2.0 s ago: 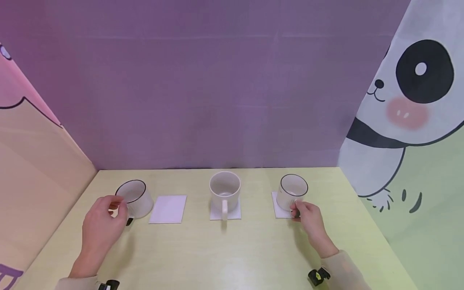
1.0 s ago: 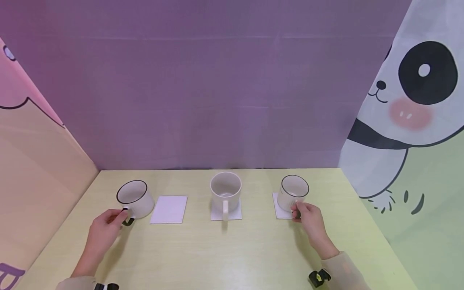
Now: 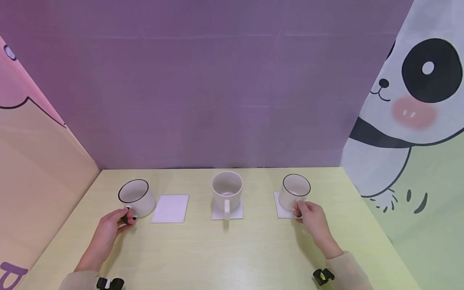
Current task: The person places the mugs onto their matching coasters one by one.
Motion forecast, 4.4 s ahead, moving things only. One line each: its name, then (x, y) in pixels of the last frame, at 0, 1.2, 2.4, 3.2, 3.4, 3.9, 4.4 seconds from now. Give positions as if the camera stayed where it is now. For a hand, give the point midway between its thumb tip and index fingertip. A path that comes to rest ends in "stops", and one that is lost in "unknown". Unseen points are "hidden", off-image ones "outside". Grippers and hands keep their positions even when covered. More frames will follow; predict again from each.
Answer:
right hand: (289, 204) (268, 195) (222, 184) (197, 183) (193, 183) (182, 185) (177, 192)

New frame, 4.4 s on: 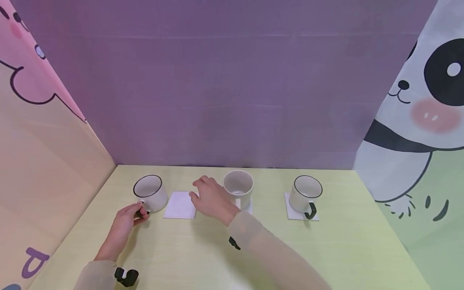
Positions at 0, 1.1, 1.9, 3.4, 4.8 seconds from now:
white mug with black rim and handle: (151, 194) (151, 195) (150, 195) (156, 188) (179, 194)
left hand: (140, 206) (140, 206) (141, 205) (148, 202) (168, 207)
right hand: (188, 188) (190, 207) stops

